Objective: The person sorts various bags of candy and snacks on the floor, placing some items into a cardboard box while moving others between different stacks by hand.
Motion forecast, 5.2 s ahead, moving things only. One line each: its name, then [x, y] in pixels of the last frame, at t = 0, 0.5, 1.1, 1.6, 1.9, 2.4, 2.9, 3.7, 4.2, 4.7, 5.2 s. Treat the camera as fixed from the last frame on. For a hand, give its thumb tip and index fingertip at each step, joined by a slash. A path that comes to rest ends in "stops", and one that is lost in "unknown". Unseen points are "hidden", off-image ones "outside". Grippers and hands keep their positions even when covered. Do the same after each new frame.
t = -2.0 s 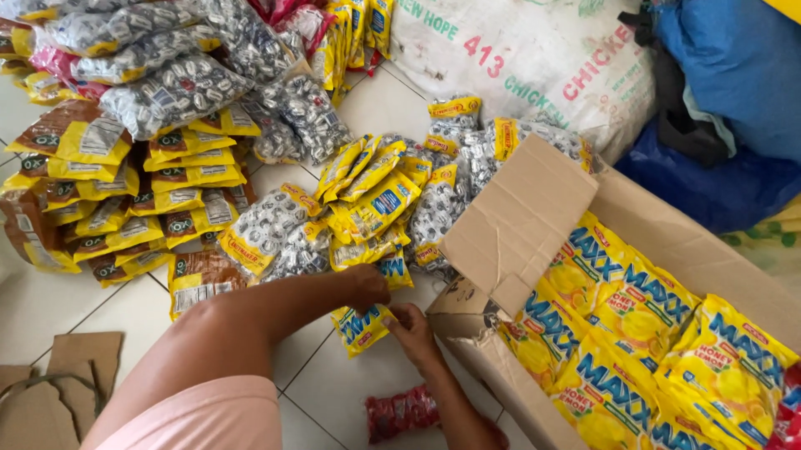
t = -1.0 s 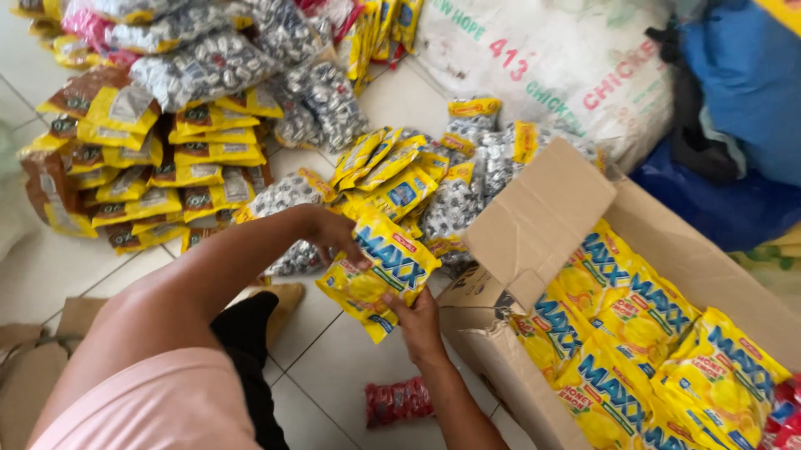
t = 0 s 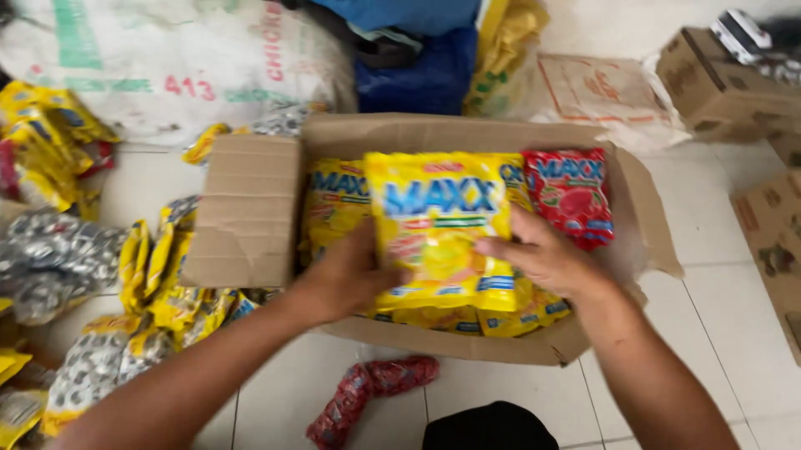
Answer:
yellow MAXX honey lemon candy bag: [441, 231] [517, 271] [515, 281] [519, 278] [531, 282] stops
yellow MAXX honey lemon candy bag: [133, 265] [133, 265] [133, 265] [133, 265] [133, 265] [133, 265] [133, 265] [138, 257] [75, 260] [17, 268] [119, 224]
left hand: [408, 276]/[407, 231] [487, 296]/[479, 272] [490, 304]/[472, 281] [481, 283]/[473, 261] [377, 216]/[370, 203] [190, 195]/[182, 187] [179, 273]/[151, 260] [151, 274]/[147, 261] [54, 261]/[95, 243] [30, 265]/[78, 225] [115, 277]/[147, 248]
right hand: [478, 244]/[466, 210] [546, 278]/[538, 262] [542, 282]/[546, 269] [548, 284]/[561, 256] [547, 287]/[559, 258] [305, 330]/[295, 311] [172, 346]/[169, 337] [159, 299]/[160, 296] [111, 256]/[131, 210] [102, 292]/[120, 260] [187, 237]/[199, 212]

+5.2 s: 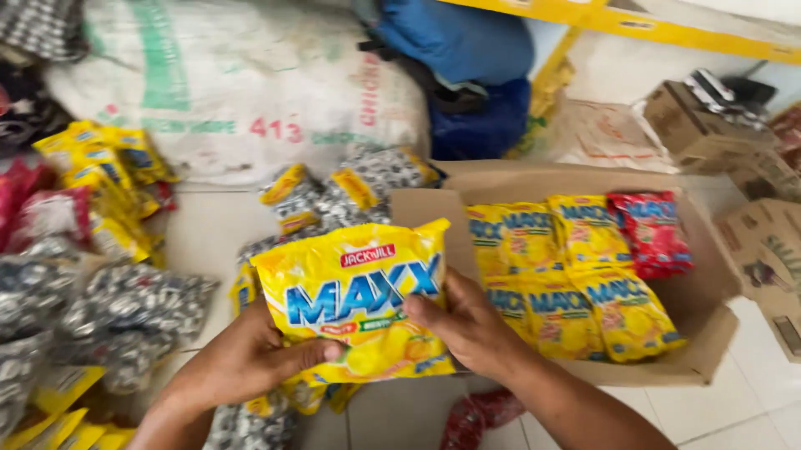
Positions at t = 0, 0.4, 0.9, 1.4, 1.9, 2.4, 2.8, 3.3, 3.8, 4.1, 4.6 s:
yellow MAXX honey lemon candy bag: [357, 304] [502, 250] [541, 236] [532, 244] [533, 240] [535, 236] [543, 245] [543, 245] [543, 245] [543, 245] hidden
left hand: [334, 360]/[348, 323] [486, 278]/[477, 242] [530, 258]/[506, 226] [515, 261]/[491, 230] [518, 275]/[521, 231] [516, 273]/[528, 245] [464, 261]/[476, 233] [299, 265]/[290, 248] [247, 313]/[234, 297] [225, 293]/[207, 275] [243, 283]/[227, 274]
right hand: [407, 310]/[397, 280] [536, 287]/[528, 228] [563, 254]/[568, 224] [559, 268]/[566, 235] [562, 267]/[569, 242] [564, 263]/[568, 242] [565, 258]/[568, 238] [412, 435]/[398, 418] [294, 362]/[290, 349] [250, 306]/[248, 300] [220, 258]/[222, 255]

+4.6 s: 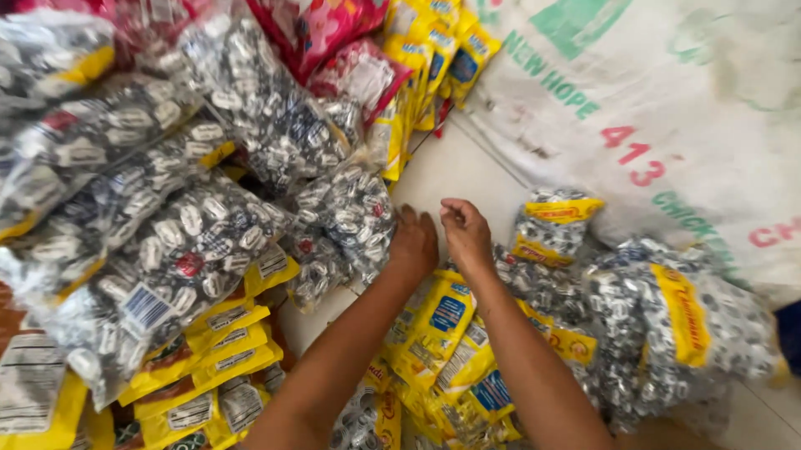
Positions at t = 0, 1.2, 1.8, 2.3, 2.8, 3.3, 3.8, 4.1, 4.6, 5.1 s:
yellow MAXX bag with blue label: hidden [400, 237] [391, 330] stops
large clear bag of silver menthol candies: [265, 103] [265, 103] [265, 103] [267, 117] [317, 141] [392, 186] [378, 192] [388, 203] [597, 256] [647, 283]
small clear bag of silver candies: [353, 215] [353, 215] [353, 215] [353, 215] [353, 215] [353, 215] [387, 224] [409, 230] [450, 240] [575, 253]
left hand: [431, 241]/[424, 216] [364, 277]/[350, 245] [420, 220]/[416, 205] [413, 215]/[394, 189] [415, 200]/[424, 195] [441, 256]/[440, 254] [381, 267]/[358, 220] [380, 265]/[349, 211] [508, 266]/[546, 247] [563, 285]/[599, 255]
right hand: [443, 209]/[443, 204] [413, 243]/[415, 226] [376, 207]/[382, 198] [300, 173]/[338, 138] [369, 182]/[385, 183] [439, 194]/[448, 190] [408, 214]/[422, 192] [413, 224]/[421, 202] [606, 295]/[646, 262] [630, 320]/[722, 327]

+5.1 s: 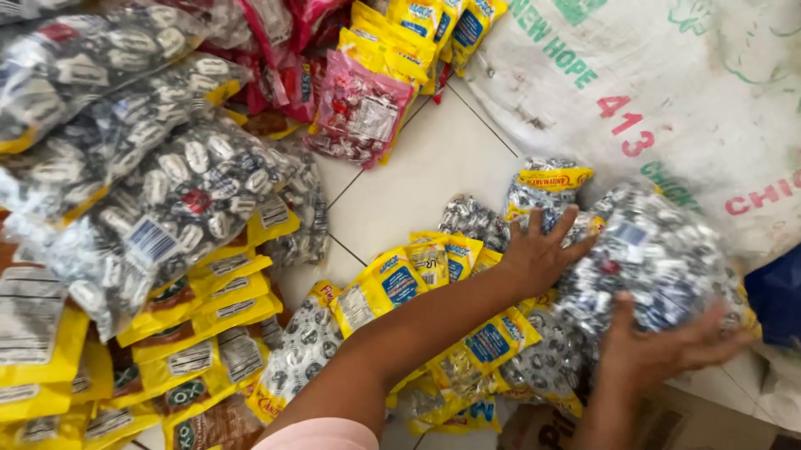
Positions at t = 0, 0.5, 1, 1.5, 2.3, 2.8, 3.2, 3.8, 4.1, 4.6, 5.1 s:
large clear bag of silver menthol candies: [645, 265] [630, 274] [613, 284] [594, 273] stops
small clear bag of silver candies: [573, 231] [564, 230] [538, 217] stops
pink lollipop bag: [360, 110] [360, 110] [360, 110] [360, 110] [382, 130] [377, 109] [255, 1] [306, 104] stops
yellow MAXX bag with blue label: [268, 54] [268, 54] [268, 54] [268, 54] [268, 54] [268, 54] [268, 54] [268, 54] [268, 54] [329, 83] [393, 141]
brown and yellow XO candy bag: hidden hidden hidden hidden hidden hidden hidden hidden hidden [296, 135] [364, 182]
left hand: [558, 264]/[598, 235] [561, 308]/[583, 260] [539, 301]/[554, 278] [350, 214]/[329, 194] [371, 153]/[336, 127] [331, 146]/[329, 131] [322, 116]/[315, 115] [312, 109]/[318, 109] [305, 103]/[306, 101] [329, 133]/[335, 136] [373, 196]/[381, 200]
right hand: [624, 302]/[718, 311] [628, 316]/[668, 300] [609, 349]/[638, 336] [500, 246]/[520, 226] [385, 147]/[390, 139] [405, 95]/[398, 86] [322, 60]/[322, 52] [370, 131]/[394, 112] [382, 129]/[404, 124] [399, 140]/[398, 138] [437, 162]/[433, 156]

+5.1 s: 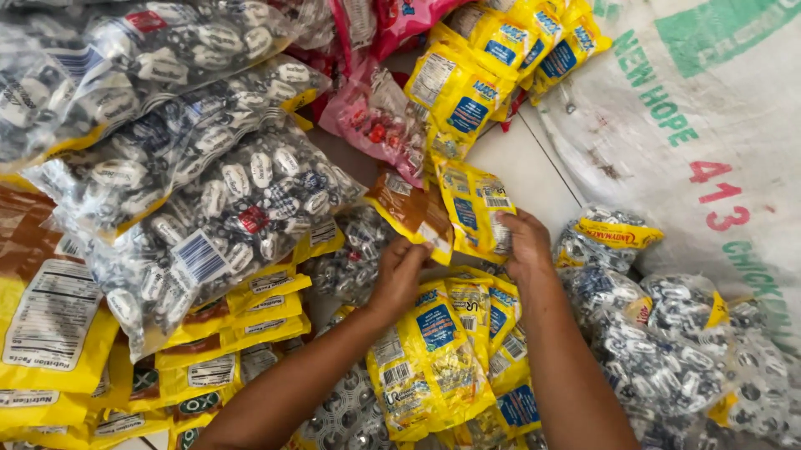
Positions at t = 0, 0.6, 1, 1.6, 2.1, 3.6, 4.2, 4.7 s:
yellow MAXX bag with blue label: [476, 209] [515, 325] [509, 420] [498, 383] [491, 402] [508, 365] stops
brown and yellow XO candy bag: [411, 215] [405, 247] [457, 309] [245, 348] [215, 333] stops
bunch of yellow MAXX candy bags: [463, 85] [463, 85] [463, 85] [463, 85] [463, 85] [467, 131] [497, 152] [540, 249]
left hand: [425, 243]/[432, 248] [410, 291]/[414, 288] [447, 392]/[457, 369] [241, 376]/[190, 353] [442, 396]/[436, 346] [480, 88]/[430, 42] [507, 152]/[471, 115] [578, 225]/[522, 167]
right hand: [497, 214]/[492, 205] [542, 293]/[558, 276] [536, 357]/[543, 333] [535, 364]/[539, 341] [529, 372]/[539, 349] [473, 140]/[526, 103] [487, 184]/[508, 148] [541, 279]/[571, 220]

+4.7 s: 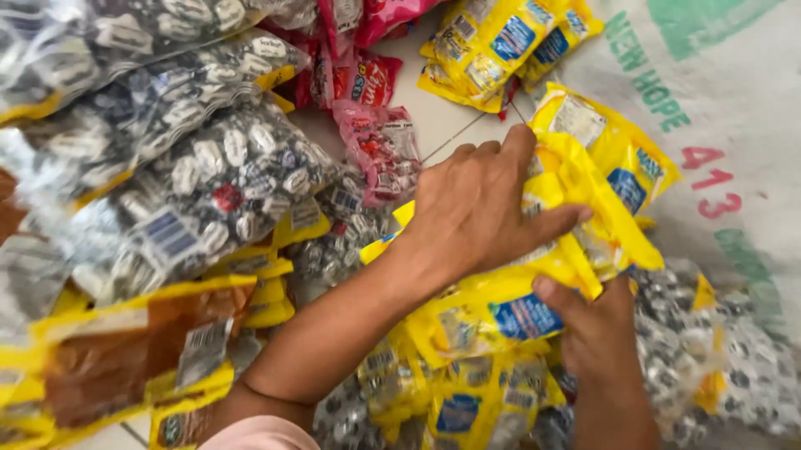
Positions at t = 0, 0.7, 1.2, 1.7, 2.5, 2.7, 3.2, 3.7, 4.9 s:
bunch of yellow MAXX candy bags: [538, 244] [503, 439] [510, 412] [508, 326] [508, 326] [508, 326] [508, 326] [508, 326] hidden
bunch of yellow MAXX candy bags: [507, 44] [507, 44] [507, 44] [507, 44] [519, 40] [520, 45] [530, 69] [539, 147] [478, 400]
left hand: [584, 217]/[520, 147] [514, 423]/[476, 340] [519, 419]/[476, 334] [491, 89]/[447, 52] [503, 30]/[495, 41] [507, 41]/[498, 46] [515, 88]/[491, 49] [537, 140]/[503, 143] [438, 414]/[397, 328]
right hand: [538, 280]/[574, 213] outside/[509, 417] outside/[528, 414] [527, 355]/[585, 303] [510, 77]/[561, 72] [511, 76]/[538, 70] [512, 114]/[511, 108] [539, 178]/[528, 172] outside/[497, 386]

